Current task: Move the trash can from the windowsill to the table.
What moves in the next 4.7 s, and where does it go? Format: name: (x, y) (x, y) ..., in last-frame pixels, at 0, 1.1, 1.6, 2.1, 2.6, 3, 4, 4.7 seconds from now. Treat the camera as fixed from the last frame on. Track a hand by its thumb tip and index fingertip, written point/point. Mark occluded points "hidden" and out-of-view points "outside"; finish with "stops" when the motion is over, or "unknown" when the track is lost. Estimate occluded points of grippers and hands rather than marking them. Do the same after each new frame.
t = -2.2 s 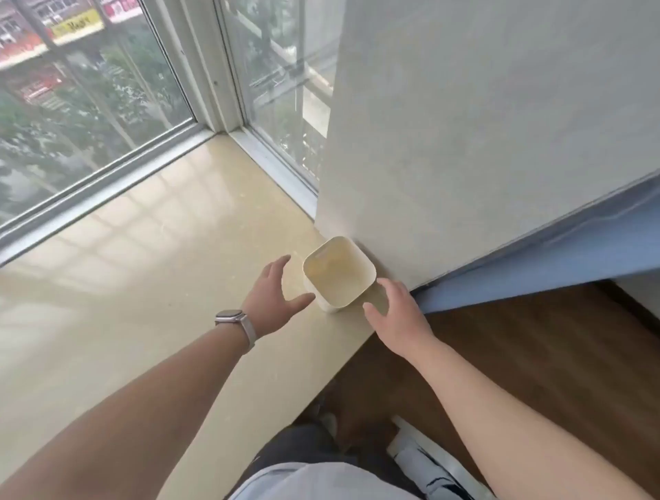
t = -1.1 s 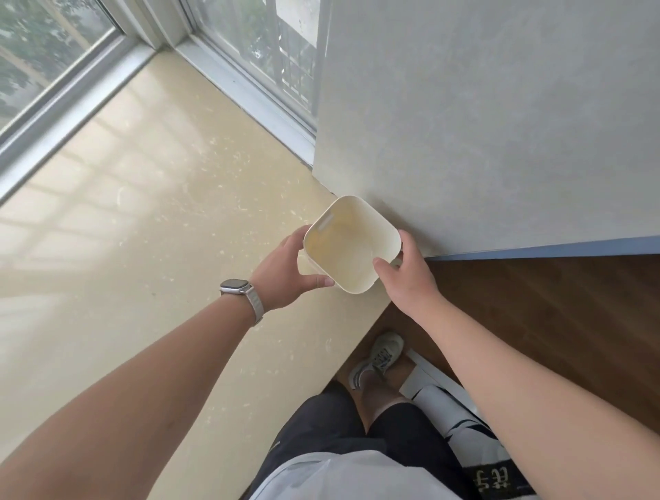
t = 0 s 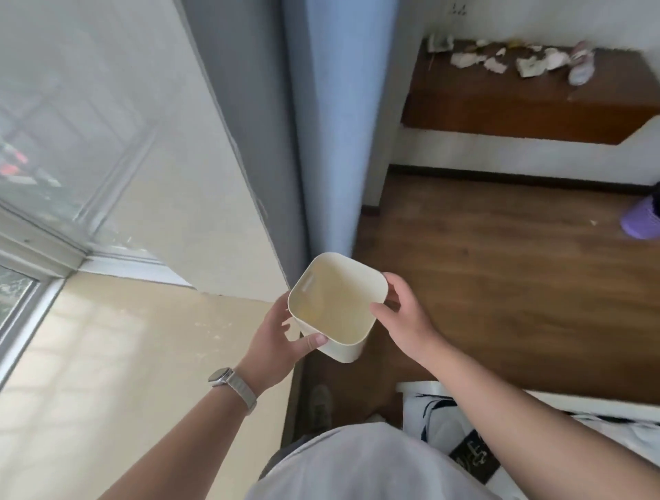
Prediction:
small cream trash can: (337, 305) (546, 237) (569, 151) (613, 129) outside outside outside outside
left hand: (328, 337)/(306, 289) (552, 242)/(538, 202) (559, 141)/(559, 111) (609, 118)/(610, 93) outside outside outside outside
right hand: (370, 307)/(371, 278) (592, 251)/(609, 233) (607, 155)/(633, 137) (658, 129)/outside outside outside outside outside

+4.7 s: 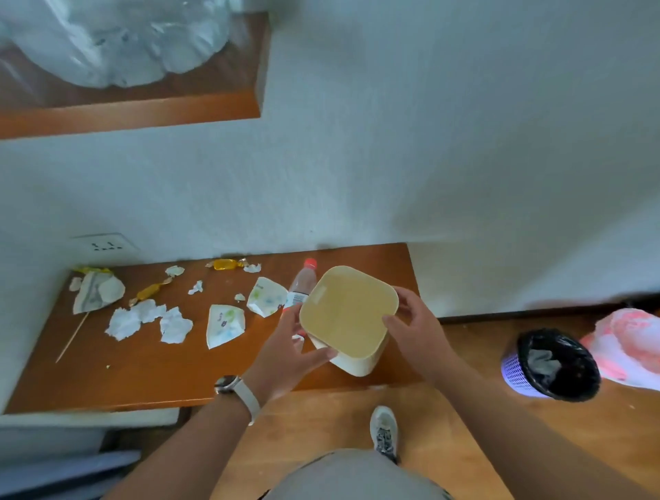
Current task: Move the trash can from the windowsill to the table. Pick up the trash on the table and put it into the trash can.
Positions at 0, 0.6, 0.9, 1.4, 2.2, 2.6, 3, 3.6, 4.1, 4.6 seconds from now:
small cream trash can: (349, 319) (367, 280) (364, 274) (362, 266) (366, 263) stops
left hand: (340, 352)/(318, 308) (385, 302)/(346, 270) (380, 291)/(343, 261) (381, 280)/(344, 258) (320, 301)/(303, 283) (282, 320)/(262, 298) (226, 341)/(211, 319) (211, 340)/(199, 324) (223, 323)/(210, 324) (202, 319)/(203, 322)
right hand: (383, 313)/(385, 289) (400, 265)/(396, 244) (398, 258)/(387, 238) (397, 247)/(382, 230) (400, 242)/(392, 225) (347, 263)/(337, 244) (276, 308)/(269, 292) (251, 319)/(250, 297) (257, 310)/(261, 285) (242, 316)/(248, 290)

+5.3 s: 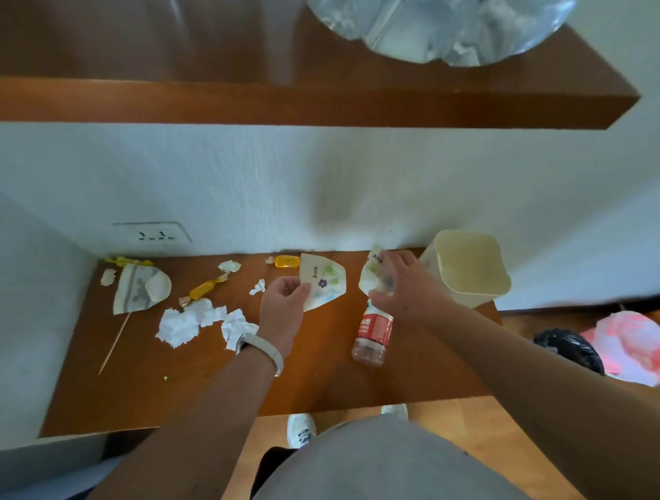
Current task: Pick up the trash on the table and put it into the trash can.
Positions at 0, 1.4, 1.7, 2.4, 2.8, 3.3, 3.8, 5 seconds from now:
flattened paper cup with flower print: (322, 280) hidden hidden (468, 278) stops
crushed paper cup with green print: (374, 271) (465, 271) hidden hidden hidden hidden hidden hidden
crumpled white tissue: (237, 329) (237, 329) (237, 329) (237, 329) (237, 329) (244, 337) (256, 343) (470, 276)
tiny white paper scrap: (309, 299) (309, 299) (309, 299) (309, 299) (309, 299) (307, 299) hidden (490, 273)
left hand: (306, 283)/(304, 282) (465, 259)/(458, 256) (440, 291)/(429, 276) (315, 336)/(298, 310) (254, 345)/(246, 321) (245, 351)/(242, 334) (247, 349)/(249, 344) (469, 273)/(472, 271)
right hand: (370, 290)/(379, 250) (490, 283)/(478, 258) (478, 285)/(466, 264) (387, 313)/(371, 286) (321, 309)/(315, 289) (303, 321)/(298, 304) (315, 328)/(308, 321) (503, 274)/(497, 271)

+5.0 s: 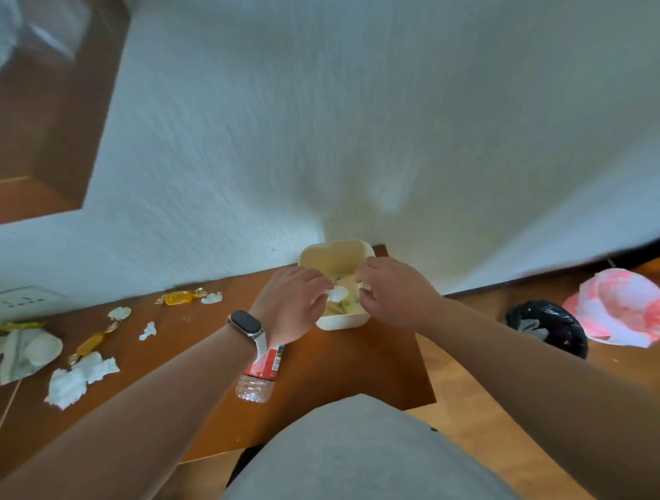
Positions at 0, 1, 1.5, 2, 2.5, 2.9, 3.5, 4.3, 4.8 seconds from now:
large crumpled white tissue: (66, 388) (66, 388) (66, 388) (70, 395) (86, 402) (137, 358) (274, 291) hidden hidden
small twisted white paper scrap: (147, 331) (147, 331) (147, 331) (147, 334) (190, 323) (231, 313) (308, 295) hidden hidden
white tissue piece: (90, 366) (90, 366) (90, 366) (90, 366) (90, 366) (90, 366) (90, 366) (90, 366) (124, 359)
left hand: (323, 295)/(330, 290) (138, 373)/(126, 347) (58, 418)/(47, 389) (62, 418)/(67, 399) (65, 416)/(78, 402) (119, 381)/(125, 371) (258, 303)/(269, 300) (295, 307)/(298, 290) (166, 343)/(164, 314)
right hand: (363, 289)/(361, 285) (208, 330)/(212, 316) (132, 363)/(126, 341) (141, 357)/(139, 343) (161, 362)/(157, 361) (179, 346)/(178, 344) (306, 300)/(304, 289) (330, 302)/(335, 299) (217, 314)/(220, 296)

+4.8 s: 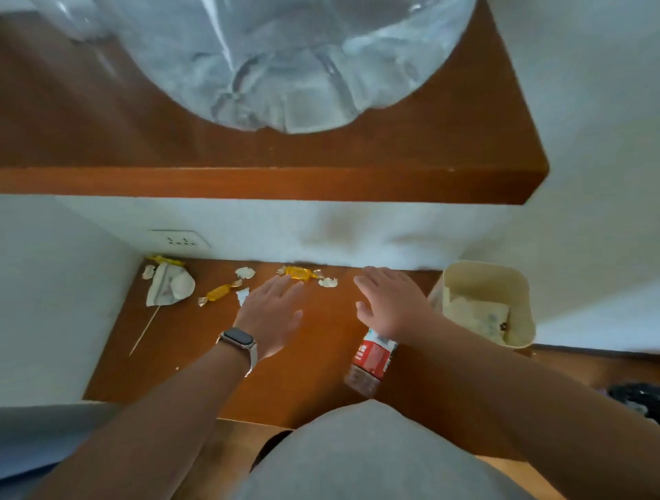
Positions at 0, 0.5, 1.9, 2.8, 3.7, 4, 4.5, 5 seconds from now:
white tissue piece: (258, 315) (278, 318) (342, 306) (446, 310) hidden hidden hidden hidden
small white tissue scrap: (243, 296) (243, 296) (243, 296) (243, 296) (243, 296) (243, 296) (251, 321) (266, 319)
orange wrapped candy: (299, 272) (299, 272) (299, 272) (299, 272) (299, 272) (299, 272) (293, 286) (296, 297)
left hand: (299, 313)/(301, 286) (256, 326)/(265, 302) (321, 306)/(327, 303) (473, 320)/(478, 309) (249, 320)/(247, 294) (236, 315)/(244, 288) (230, 326)/(241, 315) (250, 319)/(251, 318)
right hand: (356, 302)/(358, 285) (323, 295)/(319, 274) (372, 301)/(371, 293) (507, 329)/(503, 321) (312, 304)/(314, 288) (295, 294)/(295, 278) (289, 292)/(291, 282) (291, 304)/(292, 291)

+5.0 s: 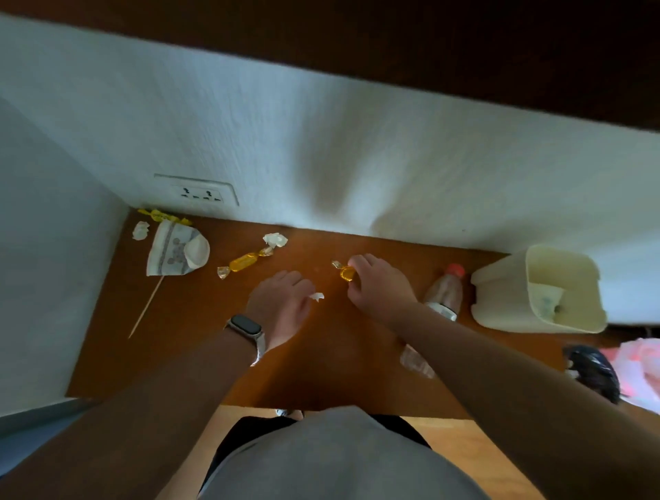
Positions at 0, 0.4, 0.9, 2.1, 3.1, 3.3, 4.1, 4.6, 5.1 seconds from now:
small white tissue scrap: (317, 297) (431, 275) (557, 288) hidden hidden hidden hidden hidden hidden
orange wrapped candy: (349, 272) (459, 254) (572, 273) hidden hidden hidden hidden hidden hidden
orange wrapped candy: (243, 262) (243, 262) (243, 262) (243, 262) (243, 262) (237, 267) (277, 292) (365, 289) (541, 310)
crushed paper cup with gray print: (177, 249) (177, 249) (177, 249) (177, 249) (177, 249) (182, 248) (204, 272) (306, 285) (487, 293)
left hand: (305, 297)/(308, 297) (427, 271)/(429, 269) (562, 282)/(560, 281) (420, 293)/(417, 257) (160, 277)/(144, 252) (163, 269)/(147, 257) (175, 272)/(169, 276) (281, 272)/(279, 269) (490, 276)/(484, 278)
right hand: (352, 281)/(349, 266) (465, 264)/(468, 243) (593, 287)/(590, 268) (485, 279)/(475, 249) (241, 294)/(234, 266) (235, 285)/(227, 259) (268, 300)/(268, 284) (357, 302)/(359, 284) (549, 323)/(553, 311)

